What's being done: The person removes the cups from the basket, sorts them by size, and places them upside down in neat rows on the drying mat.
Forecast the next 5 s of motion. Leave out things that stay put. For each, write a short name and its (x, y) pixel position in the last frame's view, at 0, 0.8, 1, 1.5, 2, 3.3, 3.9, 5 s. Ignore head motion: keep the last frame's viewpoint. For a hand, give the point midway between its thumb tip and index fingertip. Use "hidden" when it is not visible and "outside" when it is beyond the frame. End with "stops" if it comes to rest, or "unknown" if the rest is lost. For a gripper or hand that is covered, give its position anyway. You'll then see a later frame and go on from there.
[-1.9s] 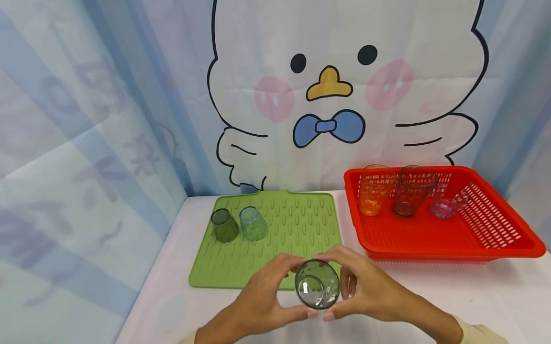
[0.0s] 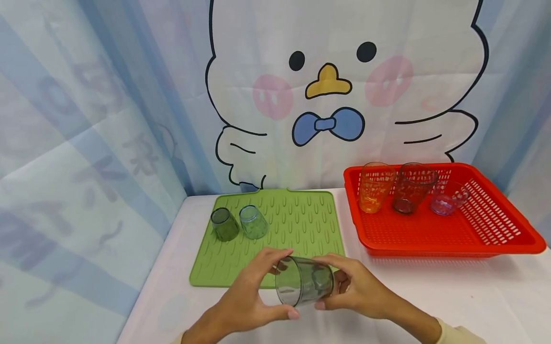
short gray-green glass: (305, 281) (302, 280) (301, 281) (296, 277) (296, 263) (292, 230) (288, 223) (283, 220)
left hand: (297, 278) (293, 279) (293, 281) (286, 281) (259, 277) (225, 270) stops
right hand: (313, 279) (317, 272) (313, 273) (304, 268) (301, 256) (289, 221) (285, 215) (280, 212)

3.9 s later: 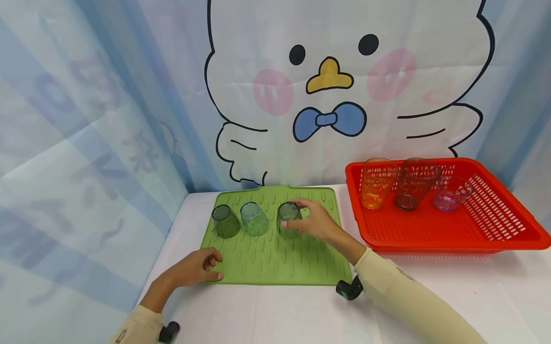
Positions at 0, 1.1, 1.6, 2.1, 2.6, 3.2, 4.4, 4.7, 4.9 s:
right hand: (286, 212) (281, 209) (283, 208) (284, 208) (287, 208) (305, 233) (435, 179) (445, 173) (448, 173)

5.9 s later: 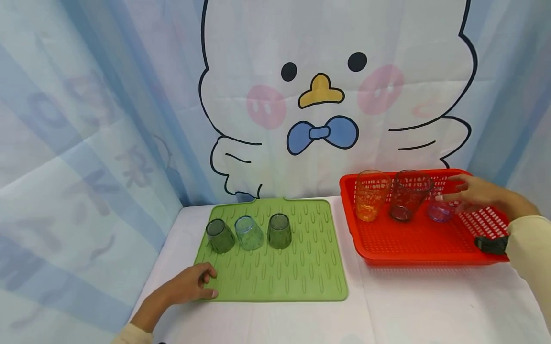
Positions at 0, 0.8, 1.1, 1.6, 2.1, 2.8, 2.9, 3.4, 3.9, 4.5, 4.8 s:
short pale blue glass: (444, 205) hidden hidden (443, 198) (454, 194) (462, 197) (458, 199) (422, 220) (379, 250) (345, 282) (331, 292)
left hand: (220, 285) (220, 285) (221, 285) (221, 285) (220, 284) (221, 284) (223, 284) (243, 282) (275, 275) (308, 287) (320, 293)

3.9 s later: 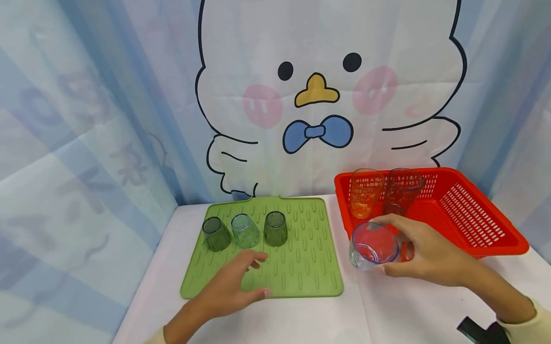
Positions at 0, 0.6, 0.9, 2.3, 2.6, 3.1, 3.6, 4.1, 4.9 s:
short pale blue glass: (374, 246) (341, 277) (327, 287) (315, 284) (313, 286) (314, 286) (315, 286) (316, 286) (309, 282)
left hand: (272, 272) (304, 283) (316, 288) (313, 285) (310, 282) (309, 282) (308, 279) (305, 280) (298, 282)
right hand: (372, 247) (339, 276) (327, 287) (309, 292) (310, 292) (319, 292) (324, 290) (325, 285) (319, 275)

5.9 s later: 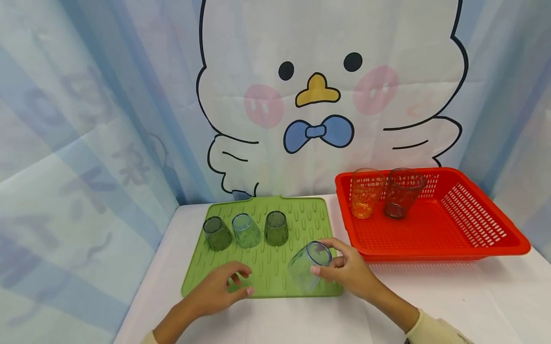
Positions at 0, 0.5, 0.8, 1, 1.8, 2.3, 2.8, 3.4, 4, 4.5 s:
short pale blue glass: (309, 265) (306, 256) (304, 250) (302, 247) (306, 233) (309, 227) stops
left hand: (255, 279) (227, 271) (220, 271) (215, 274) (215, 279) stops
right hand: (315, 256) (308, 246) (305, 241) (303, 236) (306, 222) (308, 217) (308, 214) (309, 214) (314, 226) (321, 240)

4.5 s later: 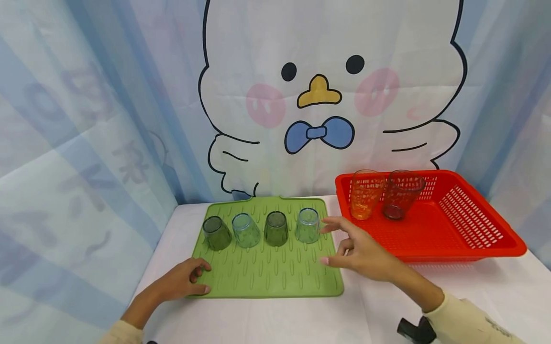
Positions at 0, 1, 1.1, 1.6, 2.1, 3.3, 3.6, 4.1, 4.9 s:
tall smoky gray glass: (402, 195) (402, 195) (402, 195) (402, 194) (403, 195) (416, 199) (408, 214) (369, 253) (322, 286)
left hand: (214, 279) (214, 278) (215, 278) (215, 278) (215, 278) (234, 273) (251, 270) (280, 270) (319, 286)
right hand: (322, 240) (405, 172) (404, 174) (405, 184) (405, 185) (421, 191) (410, 208) (369, 252) (322, 286)

